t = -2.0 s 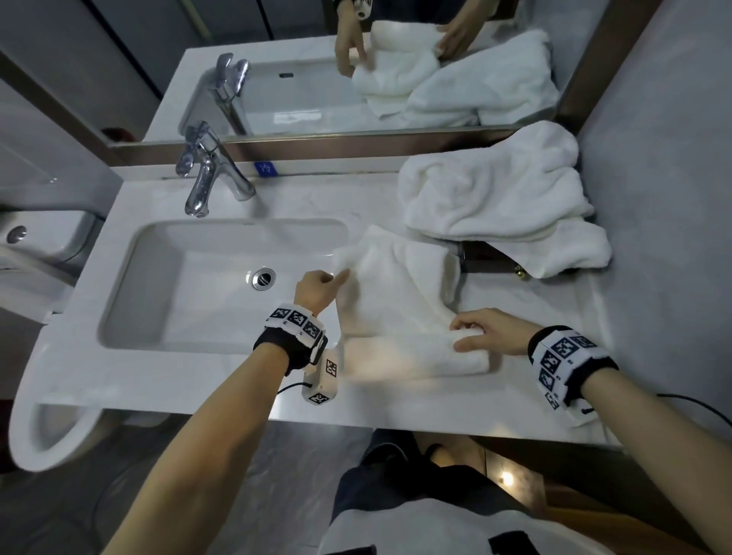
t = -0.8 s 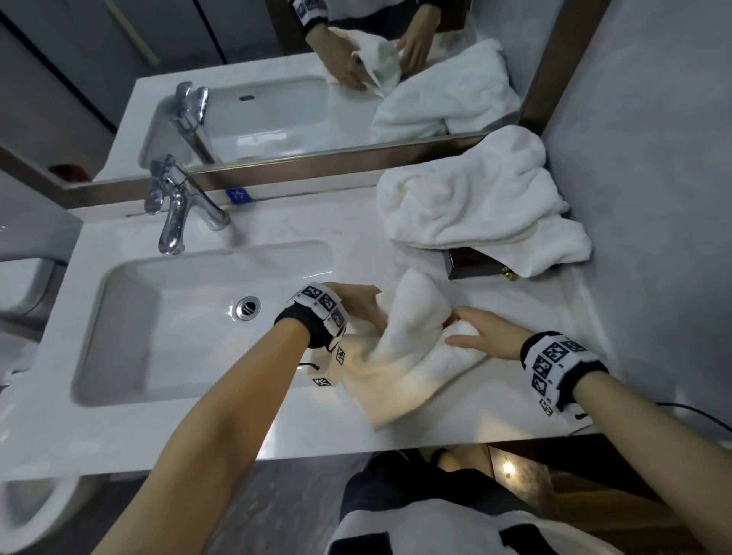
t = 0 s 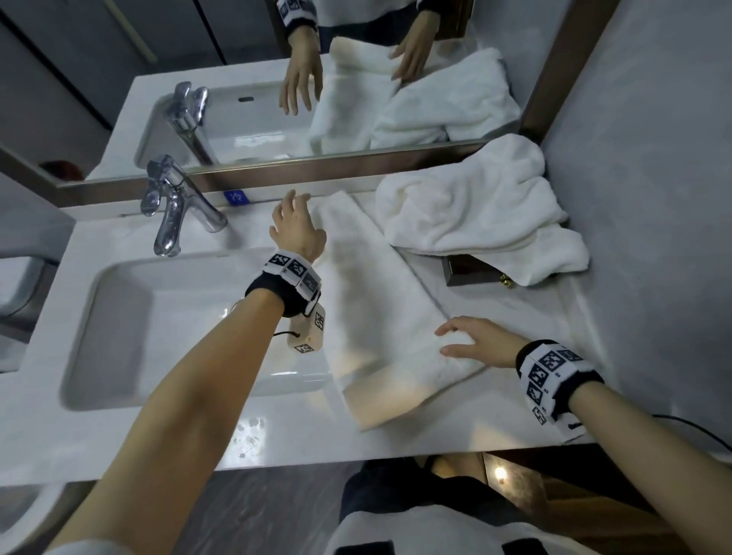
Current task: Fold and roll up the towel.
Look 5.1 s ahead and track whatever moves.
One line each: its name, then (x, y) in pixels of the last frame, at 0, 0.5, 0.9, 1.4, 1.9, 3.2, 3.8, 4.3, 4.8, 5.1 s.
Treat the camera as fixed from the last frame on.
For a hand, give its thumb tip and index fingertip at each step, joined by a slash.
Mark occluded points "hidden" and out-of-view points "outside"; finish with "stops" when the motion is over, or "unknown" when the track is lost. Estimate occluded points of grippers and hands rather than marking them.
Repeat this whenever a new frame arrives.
white towel: (383, 315) (376, 312) (376, 324) (378, 318) (379, 322) (378, 337) (378, 333) (398, 334) (400, 354) (398, 359)
left hand: (315, 233)/(307, 198) (333, 337)/(311, 326) (352, 373)/(347, 386) (382, 397)/(358, 383) (366, 389)/(353, 391) (339, 388)/(329, 412) (352, 363)/(323, 353) (385, 348)/(367, 342) (369, 391)/(340, 379) (365, 397)/(341, 388)
right hand: (441, 349)/(436, 335) (445, 354)/(444, 336) (443, 356)/(436, 347) (433, 347)/(436, 334) (450, 391)/(440, 363) (432, 377)/(426, 342) (422, 376)/(423, 356) (456, 383)/(457, 363) (453, 390)/(436, 338) (454, 397)/(441, 359)

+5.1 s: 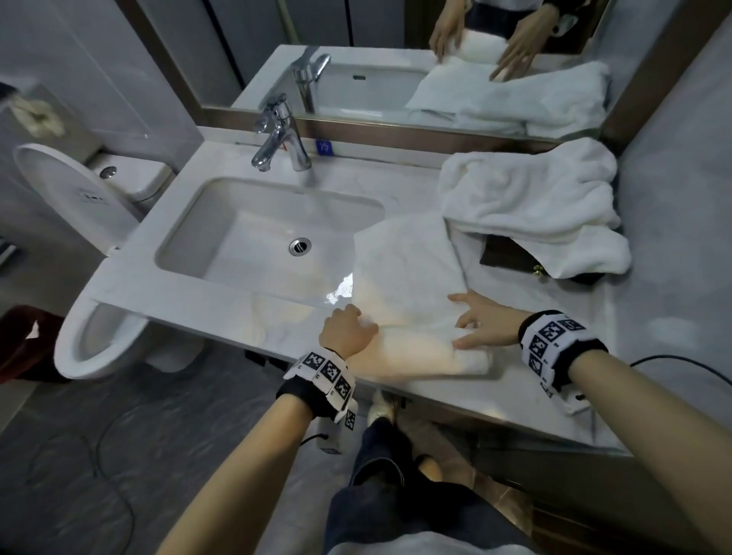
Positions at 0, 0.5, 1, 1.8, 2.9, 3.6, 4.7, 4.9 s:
white towel: (412, 303) (412, 303) (413, 303) (408, 313) (396, 314) (412, 324) (410, 306) (408, 303)
left hand: (373, 323)/(356, 315) (353, 338)/(357, 340) (357, 336)/(360, 338) (364, 338)/(363, 317) (365, 339)/(347, 313) (380, 311)/(359, 297) (383, 297)/(350, 298) (380, 287)/(343, 283)
right hand: (450, 346)/(451, 319) (454, 338)/(483, 332) (469, 344)/(485, 344) (463, 338)/(450, 334) (421, 316)/(438, 312) (423, 362)/(445, 344) (427, 307)/(440, 289) (430, 334)/(433, 295)

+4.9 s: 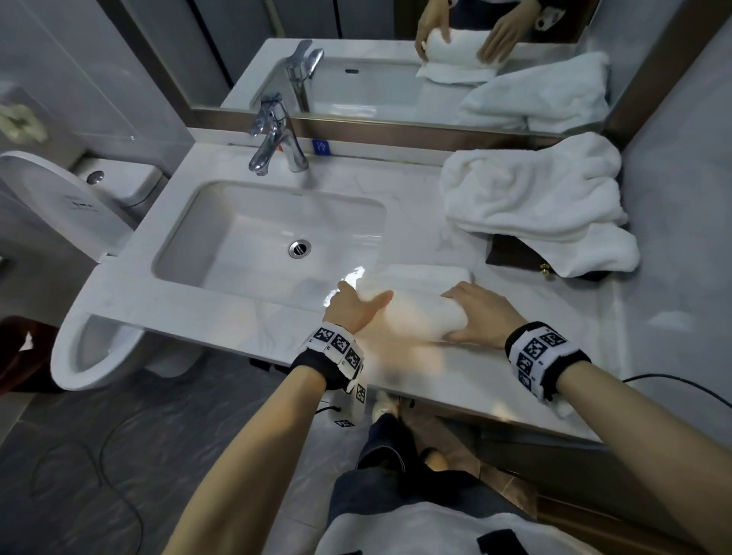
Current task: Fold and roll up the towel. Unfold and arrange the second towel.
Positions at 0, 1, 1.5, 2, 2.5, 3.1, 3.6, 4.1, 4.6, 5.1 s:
white towel: (416, 307) (444, 254) (442, 247) (488, 256) (580, 300) (619, 292) (616, 291) (610, 291) (597, 269) (597, 269)
white towel with label: (541, 198) (541, 198) (541, 198) (541, 198) (541, 198) (541, 198) (541, 198) (541, 198) (536, 189) (506, 183)
left hand: (388, 292)/(349, 288) (406, 258)/(386, 269) (408, 247)/(385, 250) (455, 260)/(433, 254) (549, 297)/(521, 278) (589, 284)/(607, 258) (587, 320)/(616, 291) (593, 319)/(615, 295) (505, 229)/(531, 215) (501, 240)/(503, 198)
right hand: (441, 338)/(442, 298) (476, 297)/(503, 292) (482, 299)/(492, 301) (515, 305)/(535, 312) (592, 368)/(579, 378) (620, 371)/(598, 387) (584, 346)/(623, 338) (574, 346)/(618, 331) (600, 250)/(629, 249) (540, 177)/(543, 170)

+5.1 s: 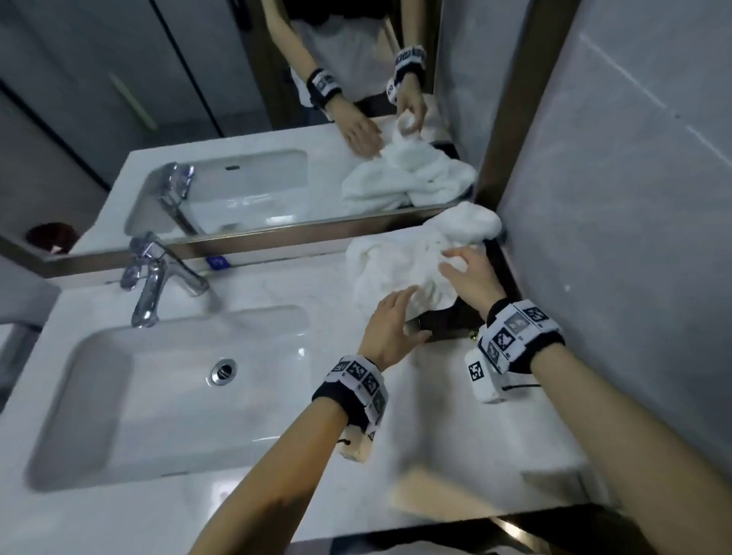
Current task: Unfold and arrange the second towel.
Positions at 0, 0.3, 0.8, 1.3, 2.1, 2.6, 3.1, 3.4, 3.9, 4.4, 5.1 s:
white towel with label: (412, 261) (397, 259) (350, 229) (381, 297) (375, 287) (378, 282) (387, 297) (385, 312) (380, 314) (354, 235) (356, 303)
left hand: (426, 330)/(414, 287) (409, 279)/(392, 256) (325, 184)/(339, 178) (324, 274)/(334, 273) (282, 218)/(293, 230) (279, 248)/(289, 229) (322, 253)/(327, 264) (366, 257)/(377, 254) (352, 267)/(366, 260) (280, 154)/(299, 135) (297, 232)/(307, 222)
right hand: (441, 264)/(441, 253) (400, 237)/(385, 244) (388, 308)/(384, 253) (437, 274)/(445, 266) (436, 227)/(437, 232) (466, 217)/(473, 218) (449, 237)/(458, 232) (388, 254)/(385, 244) (395, 251)/(376, 244) (380, 282)/(383, 228) (393, 282)/(390, 264)

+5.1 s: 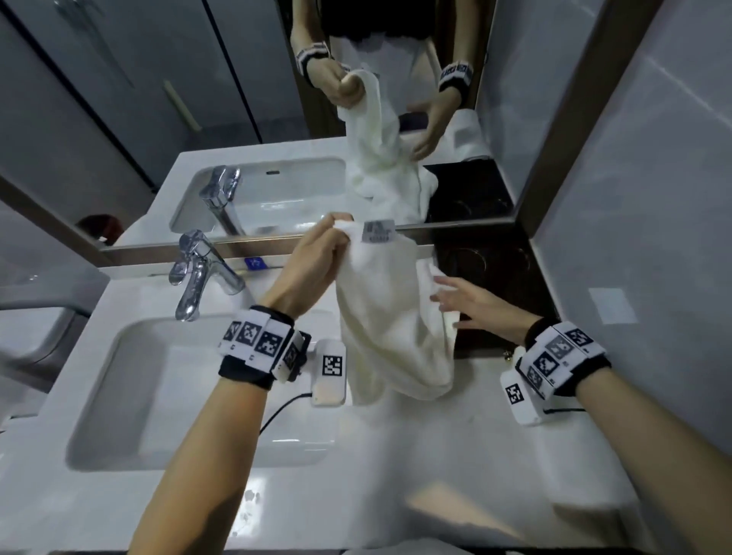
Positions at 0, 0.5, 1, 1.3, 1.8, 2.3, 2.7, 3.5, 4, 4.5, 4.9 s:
white towel with label: (395, 315) (394, 318) (404, 297) (408, 291) (409, 308) (407, 322) (406, 320) (427, 206) (430, 257) (421, 299) (419, 297)
left hand: (345, 241)/(357, 232) (345, 250)/(354, 248) (334, 237)/(345, 236) (339, 232)/(354, 228) (357, 246)/(366, 257) (375, 291)/(372, 303) (376, 273)/(383, 270) (335, 142)/(347, 130) (355, 248)/(369, 187) (371, 280)/(354, 278) (377, 285)/(379, 288)
right hand: (434, 297)/(429, 278) (432, 304)/(420, 300) (450, 228)/(463, 229) (457, 218)/(457, 199) (453, 242)/(450, 235) (450, 290)/(453, 296) (445, 294)/(441, 296) (532, 109)/(544, 54) (479, 179)/(475, 155) (455, 261)/(463, 256) (449, 263)/(447, 264)

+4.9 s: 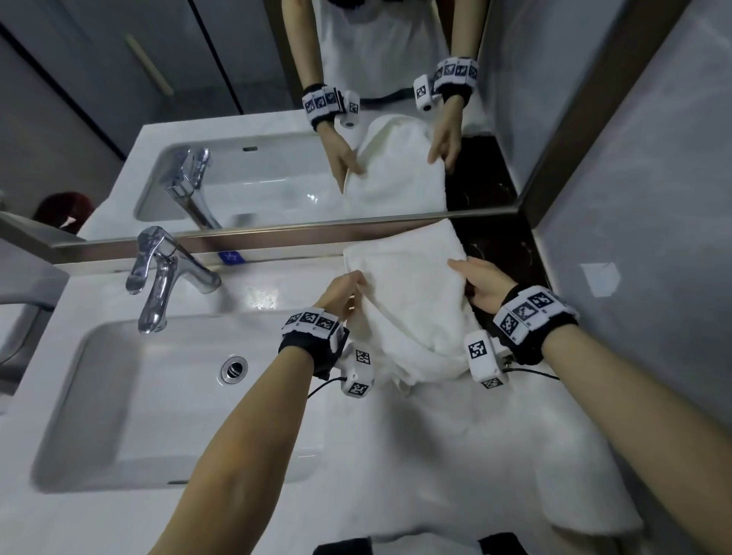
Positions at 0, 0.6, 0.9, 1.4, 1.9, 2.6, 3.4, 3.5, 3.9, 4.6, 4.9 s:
white towel with label: (412, 300) (400, 255) (416, 201) (406, 251) (412, 283) (412, 289) (414, 279) (413, 311) (409, 330) (404, 345) (403, 346)
left hand: (365, 287)/(368, 290) (329, 195)/(342, 185) (321, 182)/(337, 155) (314, 190)/(339, 184) (362, 239)/(364, 227) (372, 251)/(374, 256) (308, 187)/(330, 163) (328, 216)/(345, 209) (352, 260)/(346, 221) (368, 333)/(357, 345) (357, 333)/(349, 344)
right hand: (446, 263)/(442, 262) (460, 201)/(460, 168) (512, 140)/(513, 87) (485, 178)/(469, 156) (448, 224)/(450, 221) (472, 251)/(461, 245) (488, 190)/(478, 151) (474, 214)/(461, 192) (449, 267)/(457, 220) (442, 329)/(455, 340) (448, 342)/(448, 330)

